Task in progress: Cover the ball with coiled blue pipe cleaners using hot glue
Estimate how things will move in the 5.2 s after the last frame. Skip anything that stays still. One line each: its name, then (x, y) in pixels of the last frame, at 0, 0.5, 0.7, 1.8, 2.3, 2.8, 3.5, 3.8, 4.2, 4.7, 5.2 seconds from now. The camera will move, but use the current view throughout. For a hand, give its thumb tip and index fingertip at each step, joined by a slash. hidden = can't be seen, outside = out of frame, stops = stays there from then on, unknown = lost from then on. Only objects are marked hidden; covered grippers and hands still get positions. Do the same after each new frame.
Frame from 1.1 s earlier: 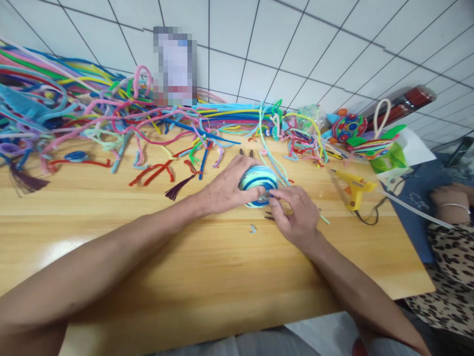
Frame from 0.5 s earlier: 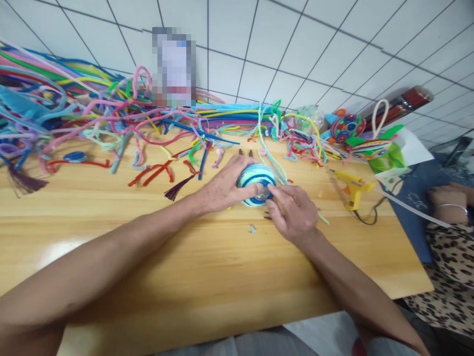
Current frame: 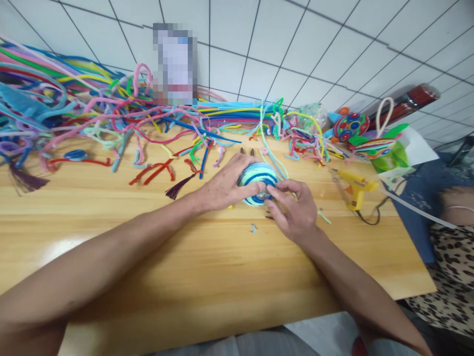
yellow hot glue gun: (358, 183) (358, 183) (358, 183) (358, 183) (358, 183) (358, 183) (358, 183) (358, 183) (358, 183) (357, 183) (347, 195)
left hand: (264, 185)/(264, 169) (255, 200)/(265, 164) (257, 197)/(265, 165) (258, 192)/(265, 164) (259, 190)/(269, 183) (256, 189)/(267, 182) (255, 188)/(267, 182) (257, 191)/(267, 182) stops
right hand: (269, 200)/(265, 187) (266, 198)/(268, 188) (266, 199)/(267, 185) (267, 195)/(268, 184) (268, 195)/(270, 180) (269, 196)/(268, 181) (268, 195)/(268, 181) (268, 195)/(265, 179) (351, 205)/(351, 210) (341, 190)/(347, 192) (329, 206)/(330, 203)

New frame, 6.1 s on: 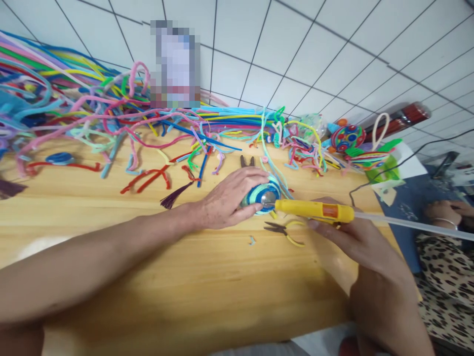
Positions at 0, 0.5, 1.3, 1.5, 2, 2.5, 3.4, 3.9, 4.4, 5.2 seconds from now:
yellow hot glue gun: (315, 211) (316, 214) (312, 221) (310, 224) (309, 227) (312, 221) (322, 210) (313, 210) stops
right hand: (309, 221)/(307, 222) (310, 223)/(306, 220) (309, 226)/(302, 216) (307, 228)/(300, 215) (307, 231)/(297, 216) (306, 227)/(299, 215) (308, 219)/(301, 217) (301, 219)/(294, 220) (300, 221)/(296, 227) (298, 223)/(291, 221)

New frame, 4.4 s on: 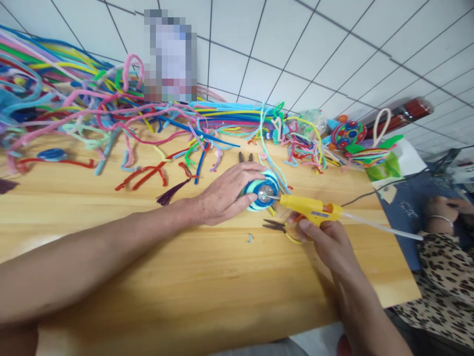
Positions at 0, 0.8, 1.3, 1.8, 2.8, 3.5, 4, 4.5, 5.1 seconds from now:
right hand: (299, 218)/(295, 224) (297, 220)/(290, 218) (299, 219)/(292, 220) (298, 220)/(293, 223) (295, 219)/(289, 221) (292, 219)/(289, 225) (300, 224)/(292, 227) (294, 225)/(288, 230) (292, 225)/(284, 228)

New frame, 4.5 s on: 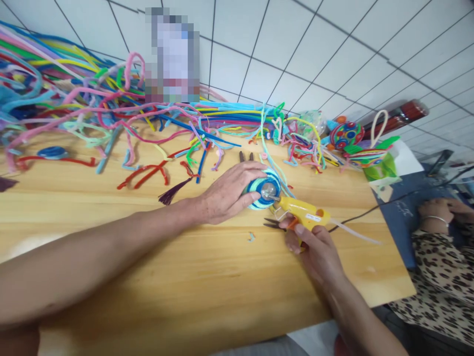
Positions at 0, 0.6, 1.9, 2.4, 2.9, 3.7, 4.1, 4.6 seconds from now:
right hand: (295, 223)/(288, 229) (293, 223)/(284, 226) (290, 222)/(284, 232) (291, 222)/(283, 231) (290, 221)/(282, 225) (290, 221)/(280, 223) stops

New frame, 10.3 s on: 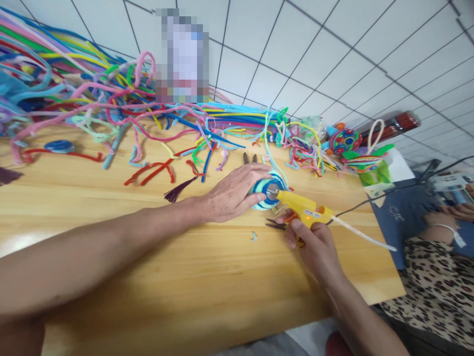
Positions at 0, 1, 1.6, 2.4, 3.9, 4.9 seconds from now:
yellow hot glue gun: (304, 209) (312, 215) (310, 213) (307, 212) (309, 218) (305, 213)
right hand: (291, 217)/(284, 218) (299, 224)/(293, 236) (297, 222)/(290, 230) (293, 220)/(287, 226) (295, 226)/(287, 225) (293, 223)/(292, 239)

